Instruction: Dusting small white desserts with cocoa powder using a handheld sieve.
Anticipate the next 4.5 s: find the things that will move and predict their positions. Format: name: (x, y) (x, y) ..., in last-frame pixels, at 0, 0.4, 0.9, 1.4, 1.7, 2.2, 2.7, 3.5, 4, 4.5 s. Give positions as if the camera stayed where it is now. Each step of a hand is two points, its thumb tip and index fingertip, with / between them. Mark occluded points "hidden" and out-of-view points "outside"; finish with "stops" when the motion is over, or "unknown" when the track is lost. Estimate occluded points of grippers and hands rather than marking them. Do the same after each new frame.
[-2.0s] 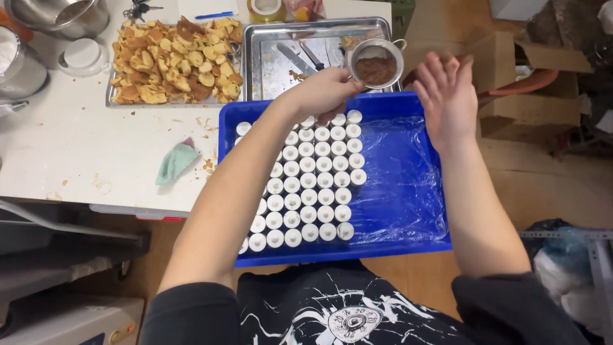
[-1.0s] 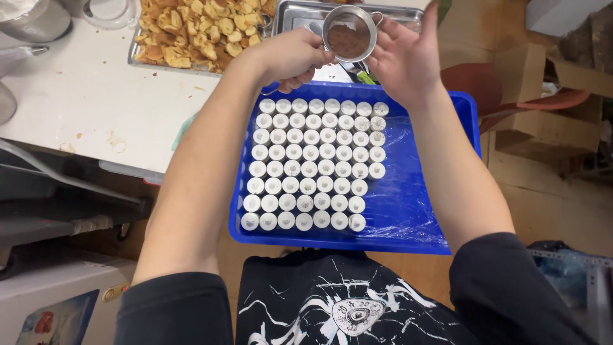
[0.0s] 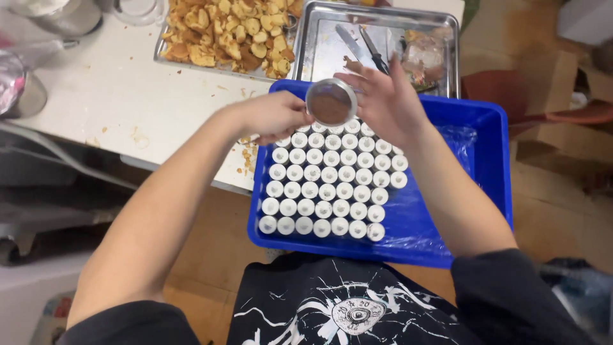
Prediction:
small metal sieve with cocoa powder: (331, 103) (324, 148) (268, 180) (304, 205) (327, 211) (351, 213) (376, 221) (421, 182) (422, 148) (413, 129)
left hand: (310, 120)/(303, 130) (300, 156)/(285, 165) (246, 187)/(232, 193) (284, 213)/(269, 217) (306, 220)/(294, 225) (330, 226)/(314, 229) (356, 231)/(341, 233) (406, 196)/(390, 202) (411, 163)/(395, 172) (399, 141)/(382, 151)
right hand: (397, 55)/(346, 68) (410, 128)/(358, 115) (344, 167)/(313, 146) (384, 209)/(350, 186) (404, 220)/(360, 198) (434, 212)/(381, 196) (453, 212)/(401, 202) (508, 148)/(439, 139) (482, 117)/(434, 111) (497, 86)/(435, 72)

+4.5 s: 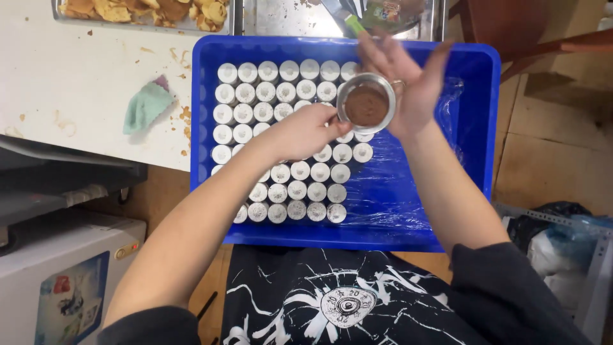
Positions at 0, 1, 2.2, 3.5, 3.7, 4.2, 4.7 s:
small metal sieve with cocoa powder: (366, 103) (339, 156) (318, 177) (241, 165) (248, 165) (239, 161) (238, 167)
left hand: (347, 122)/(331, 133) (335, 179)/(333, 193) (315, 199)/(316, 209) (245, 187)/(249, 199) (250, 188)/(253, 200) (242, 183)/(244, 195) (238, 190)/(239, 201)
right hand: (474, 37)/(395, 17) (422, 126)/(370, 86) (403, 145)/(367, 117) (300, 131)/(298, 143) (310, 138)/(304, 148) (297, 157)/(268, 138) (306, 167)/(260, 143)

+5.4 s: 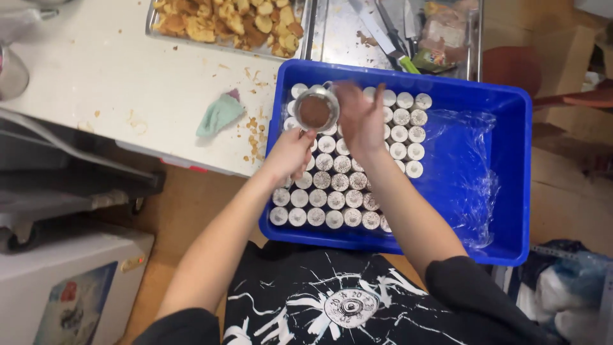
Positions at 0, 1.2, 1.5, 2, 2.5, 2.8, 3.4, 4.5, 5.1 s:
small metal sieve with cocoa powder: (316, 110) (316, 125) (325, 127) (349, 112) (382, 120) (385, 125) (373, 156) (334, 148) (349, 162)
left hand: (311, 131)/(310, 146) (313, 147)/(312, 161) (317, 145)/(319, 155) (347, 129)/(343, 145) (377, 132)/(374, 146) (383, 139)/(380, 155) (370, 169)/(370, 185) (327, 163)/(322, 180) (342, 173)/(335, 190)
right hand: (382, 88)/(335, 86) (370, 88)/(320, 101) (387, 88)/(336, 93) (412, 89)/(367, 93) (440, 97)/(393, 97) (445, 104)/(402, 100) (439, 123)/(395, 116) (363, 92)/(332, 100) (422, 108)/(370, 96)

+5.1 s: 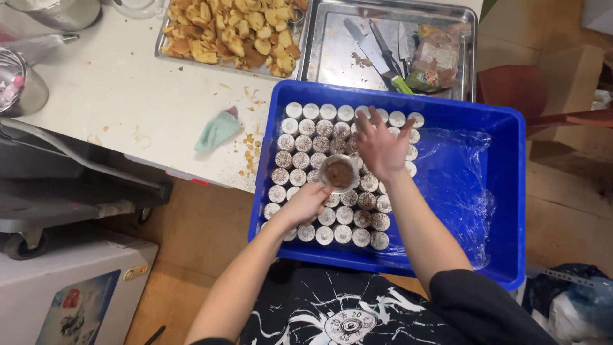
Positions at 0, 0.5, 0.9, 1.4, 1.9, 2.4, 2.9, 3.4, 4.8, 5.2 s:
small metal sieve with cocoa powder: (339, 173) (398, 142) (431, 118) (439, 128) (442, 144) (440, 162) (428, 179) (410, 181) (396, 238) (380, 236)
left hand: (332, 185)/(325, 201) (382, 152)/(366, 172) (415, 123)/(398, 140) (425, 135)/(405, 151) (432, 149)/(406, 165) (423, 165)/(404, 180) (411, 180)/(390, 194) (398, 183)/(377, 196) (383, 243)/(363, 250) (363, 236)/(343, 247)
right hand: (410, 121)/(361, 109) (480, 99)/(430, 88) (544, 82)/(476, 57) (539, 103)/(480, 77) (556, 120)/(495, 88) (531, 135)/(480, 112) (514, 152)/(458, 123) (495, 154)/(443, 130) (501, 229)/(452, 188) (476, 220)/(430, 180)

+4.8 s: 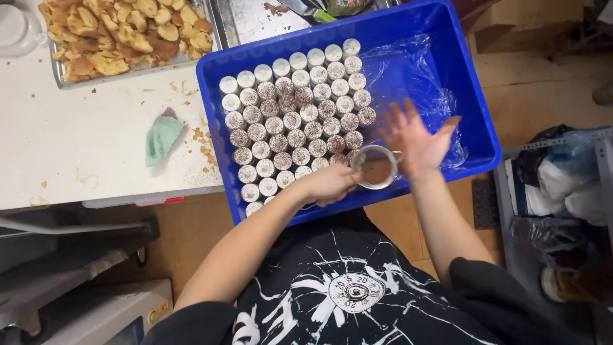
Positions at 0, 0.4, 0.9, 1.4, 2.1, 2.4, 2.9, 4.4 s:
small metal sieve with cocoa powder: (374, 167) (358, 170) (325, 175) (296, 184) (268, 198) (259, 204) (262, 194) (283, 155)
left hand: (364, 176)/(348, 191) (342, 179)/(329, 196) (315, 183)/(299, 201) (289, 189)/(275, 208) (261, 204)/(251, 225) (253, 210)/(245, 231) (254, 201)/(245, 221) (268, 168)/(262, 186)
right hand: (463, 117)/(407, 99) (440, 120)/(385, 102) (412, 134)/(361, 123) (381, 130)/(342, 127) (339, 133)/(293, 130) (333, 134)/(287, 133) (337, 137)/(294, 128) (332, 101)/(288, 106)

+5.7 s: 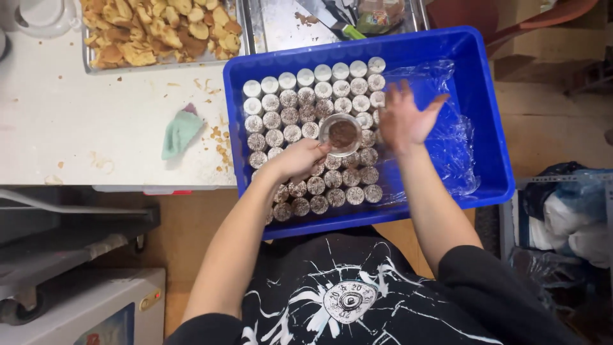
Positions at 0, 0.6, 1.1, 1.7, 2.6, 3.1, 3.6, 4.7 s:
small metal sieve with cocoa powder: (340, 134) (369, 107) (394, 86) (392, 70) (372, 37) (384, 40) (366, 51) (320, 43)
left hand: (333, 143)/(321, 164) (357, 117)/(350, 136) (381, 95)/(372, 116) (382, 81)/(370, 103) (365, 46)/(353, 68) (372, 47)/(358, 66) (351, 58)/(344, 76) (315, 55)/(309, 74)
right hand: (436, 98)/(387, 81) (444, 68)/(393, 56) (468, 52)/(413, 42) (481, 46)/(440, 29) outside outside (431, 10)/outside outside

